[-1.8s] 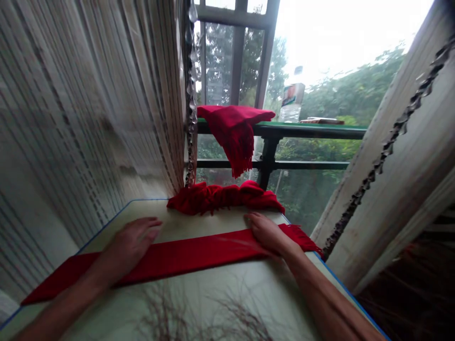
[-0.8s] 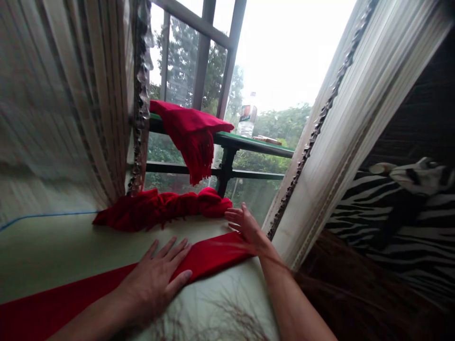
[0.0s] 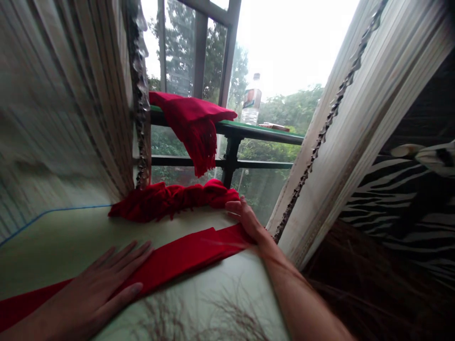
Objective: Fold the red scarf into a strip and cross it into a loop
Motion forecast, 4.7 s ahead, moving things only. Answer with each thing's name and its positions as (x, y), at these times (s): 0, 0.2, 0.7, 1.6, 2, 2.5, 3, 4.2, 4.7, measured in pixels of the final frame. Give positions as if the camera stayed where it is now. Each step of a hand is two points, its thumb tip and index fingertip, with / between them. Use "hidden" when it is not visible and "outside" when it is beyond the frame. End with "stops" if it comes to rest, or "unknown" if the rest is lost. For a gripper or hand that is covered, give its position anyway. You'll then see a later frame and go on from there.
red scarf folded into a strip: (160, 266) (148, 271) (129, 277) (125, 280) (139, 275) (124, 282) (133, 275) (71, 292) (78, 291)
right hand: (242, 195)/(227, 205) (241, 196)/(226, 205) (204, 221)/(199, 220) (170, 242)/(172, 223) (28, 300)/(65, 258) (178, 256)/(180, 237) (251, 223)/(246, 215) (200, 241)/(194, 228) (221, 224)/(221, 222)

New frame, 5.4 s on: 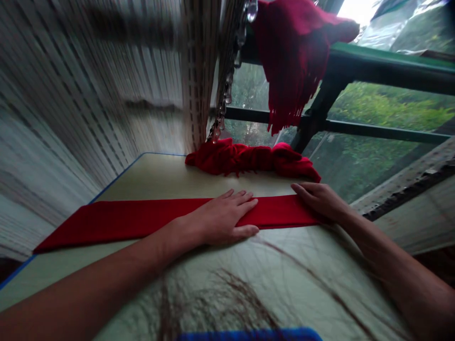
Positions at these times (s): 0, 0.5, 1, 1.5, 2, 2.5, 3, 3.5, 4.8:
right hand: (291, 188)/(304, 200) (290, 190)/(304, 198) (294, 189)/(302, 196) (295, 189)/(303, 197) (295, 189)/(305, 197) (295, 188)/(310, 201) (294, 189)/(311, 201) (294, 190)/(309, 201) (256, 219)/(253, 194)

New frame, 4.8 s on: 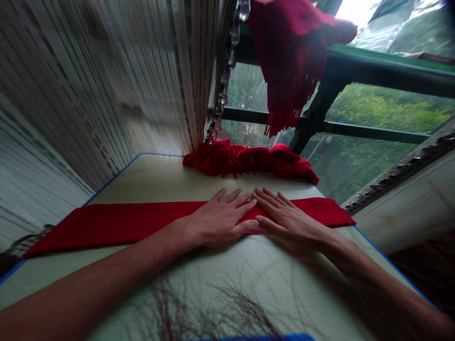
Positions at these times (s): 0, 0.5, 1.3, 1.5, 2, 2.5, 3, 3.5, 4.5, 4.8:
left hand: (260, 226)/(258, 201) (263, 230)/(263, 207) (260, 226)/(263, 207) (261, 227)/(263, 207) (261, 229)/(263, 207) (262, 233)/(260, 203) (258, 227)/(261, 204) (258, 229)/(260, 204) (245, 222)/(249, 192) (248, 202)/(261, 180)

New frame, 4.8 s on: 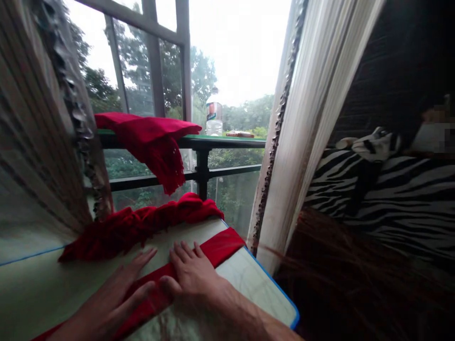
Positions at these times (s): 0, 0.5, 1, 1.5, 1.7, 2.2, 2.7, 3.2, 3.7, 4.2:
red scarf folded into a strip: (153, 292) (152, 295) (151, 298) (150, 301) (133, 314) (148, 306) outside outside outside (133, 280)

